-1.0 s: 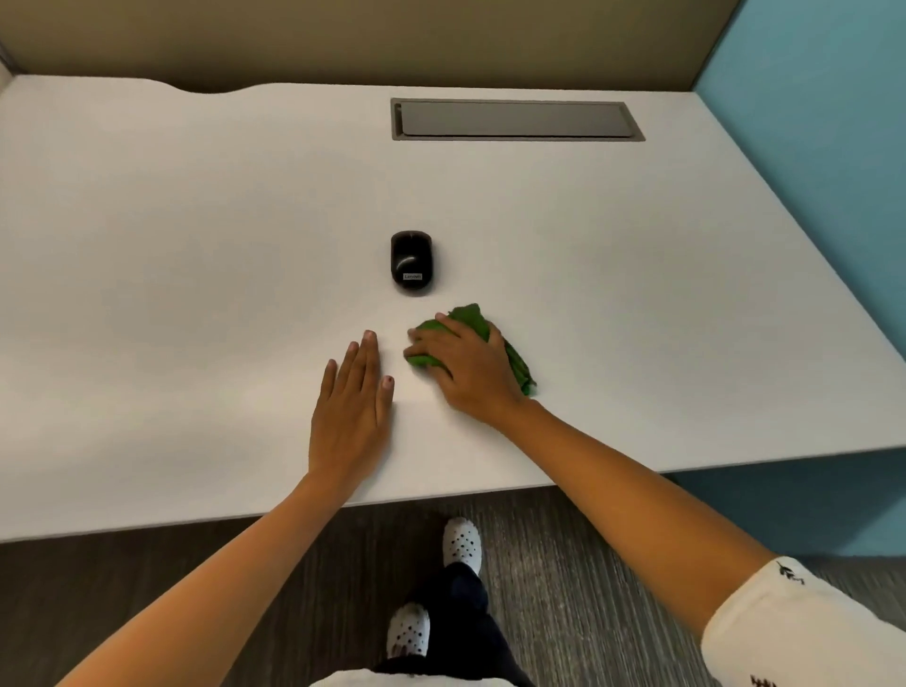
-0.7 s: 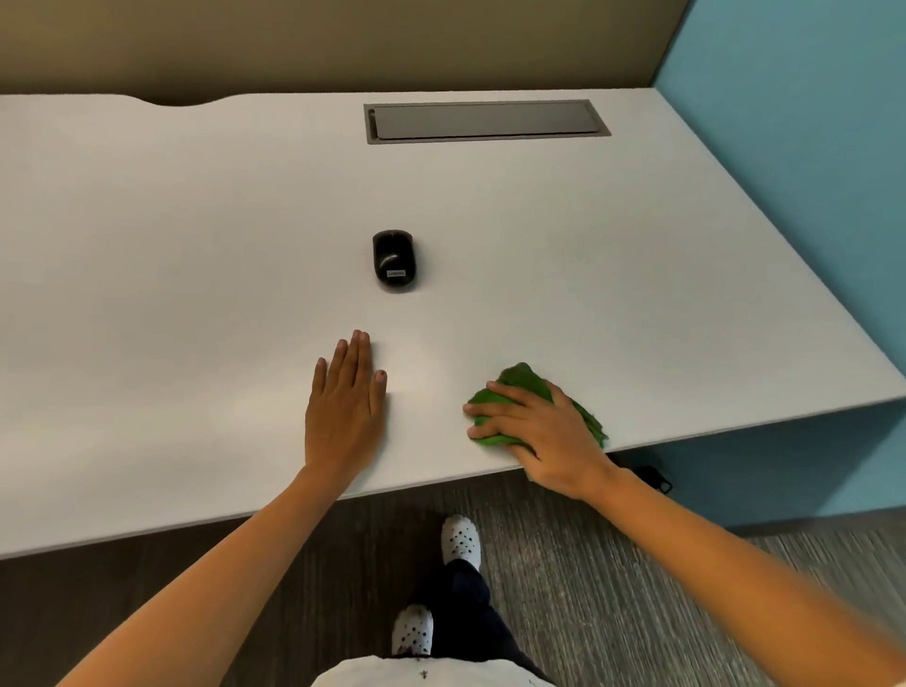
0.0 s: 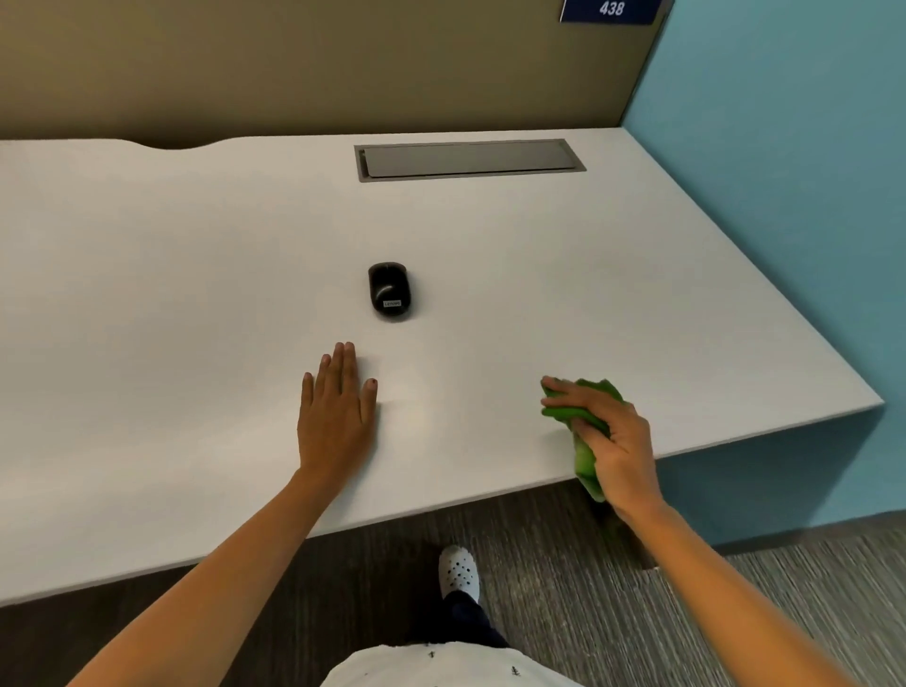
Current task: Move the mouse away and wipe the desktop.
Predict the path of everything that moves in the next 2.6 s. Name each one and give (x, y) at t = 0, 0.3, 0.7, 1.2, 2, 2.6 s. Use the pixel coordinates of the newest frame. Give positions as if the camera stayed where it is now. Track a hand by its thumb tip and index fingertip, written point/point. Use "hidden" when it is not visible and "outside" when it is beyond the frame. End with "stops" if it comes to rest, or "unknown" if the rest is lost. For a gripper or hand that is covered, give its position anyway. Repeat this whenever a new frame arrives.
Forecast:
green cleaning cloth: (587, 425) (479, 294) (401, 208) (333, 150) (320, 157) (317, 158)
left hand: (364, 384)/(342, 347) (329, 332)/(311, 306) (319, 308)/(300, 284) (295, 278)/(272, 252) (280, 254)/(259, 229) (281, 253)/(260, 229)
right hand: (570, 412)/(545, 401) (459, 274)/(436, 263) (378, 186)/(358, 178) (322, 119)/(305, 116) (307, 152)/(327, 134) (311, 153)/(332, 134)

